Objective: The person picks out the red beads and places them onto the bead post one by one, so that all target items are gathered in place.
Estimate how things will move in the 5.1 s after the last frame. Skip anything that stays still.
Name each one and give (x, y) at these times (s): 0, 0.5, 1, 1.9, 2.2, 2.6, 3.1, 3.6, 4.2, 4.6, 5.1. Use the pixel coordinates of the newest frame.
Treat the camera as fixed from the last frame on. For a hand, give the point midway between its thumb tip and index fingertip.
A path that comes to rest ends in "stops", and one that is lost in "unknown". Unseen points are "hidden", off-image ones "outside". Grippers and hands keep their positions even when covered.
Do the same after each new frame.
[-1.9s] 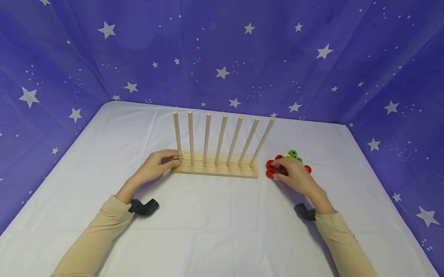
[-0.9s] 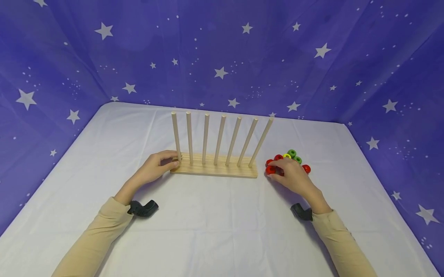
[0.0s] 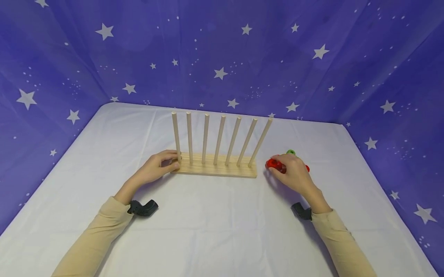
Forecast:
red wooden bead: (273, 163) (276, 158) (281, 151) (289, 139) (290, 132) (287, 126) (283, 119) (276, 116) (272, 118) (271, 119) (270, 121)
right hand: (271, 164) (275, 158) (280, 152) (288, 139) (289, 132) (286, 126) (282, 119) (275, 116) (270, 117) (269, 118) (268, 121)

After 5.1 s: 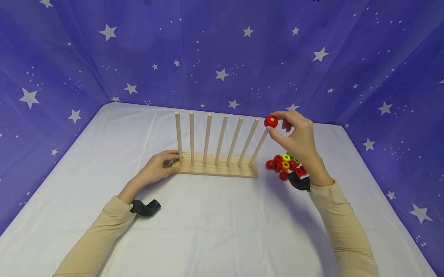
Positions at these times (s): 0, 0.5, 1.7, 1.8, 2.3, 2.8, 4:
red wooden bead: (271, 122) (269, 125) (263, 138) (263, 139) (261, 143) (259, 148) (252, 160)
right hand: (269, 122) (268, 125) (262, 140) (262, 141) (259, 145) (257, 151) (251, 163)

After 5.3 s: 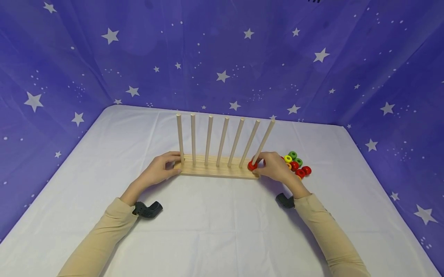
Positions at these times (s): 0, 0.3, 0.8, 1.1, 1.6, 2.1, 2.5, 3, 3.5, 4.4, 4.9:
red wooden bead: (271, 166) (271, 166) (271, 166) (271, 166) (271, 166) (271, 166) (271, 166) (272, 166) (272, 165) (278, 149) (281, 141)
right hand: (252, 169) (253, 169) (258, 168) (261, 166) (268, 162) (273, 161) (271, 164) (271, 167) (271, 166) (277, 149) (280, 142)

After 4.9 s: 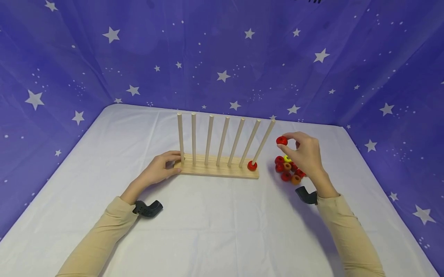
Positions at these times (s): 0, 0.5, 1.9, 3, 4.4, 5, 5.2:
red wooden bead: (282, 141) (285, 136) (290, 119) (280, 118) (272, 124) (270, 128) (270, 128)
right hand: (280, 141) (284, 136) (290, 118) (280, 116) (272, 123) (271, 127) (271, 128)

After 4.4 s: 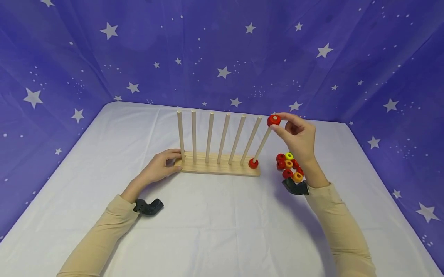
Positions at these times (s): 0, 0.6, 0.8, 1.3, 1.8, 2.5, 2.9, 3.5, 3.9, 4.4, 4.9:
red wooden bead: (273, 121) (272, 125) (272, 126) (270, 129) (268, 132) (265, 138) (263, 142) (261, 146) (260, 149) (258, 153) (256, 158)
right hand: (274, 120) (273, 125) (272, 125) (271, 128) (270, 132) (266, 139) (264, 142) (262, 147) (260, 150) (258, 155) (255, 159)

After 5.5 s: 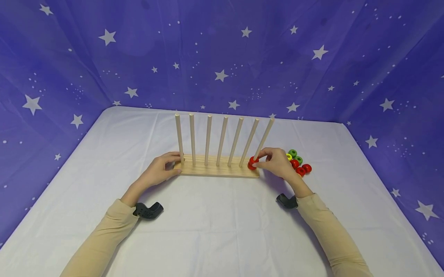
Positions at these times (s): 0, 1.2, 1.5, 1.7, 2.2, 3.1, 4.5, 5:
right hand: (254, 163) (263, 160) (269, 158) (272, 157) (277, 159) (278, 166) (278, 168) (278, 162)

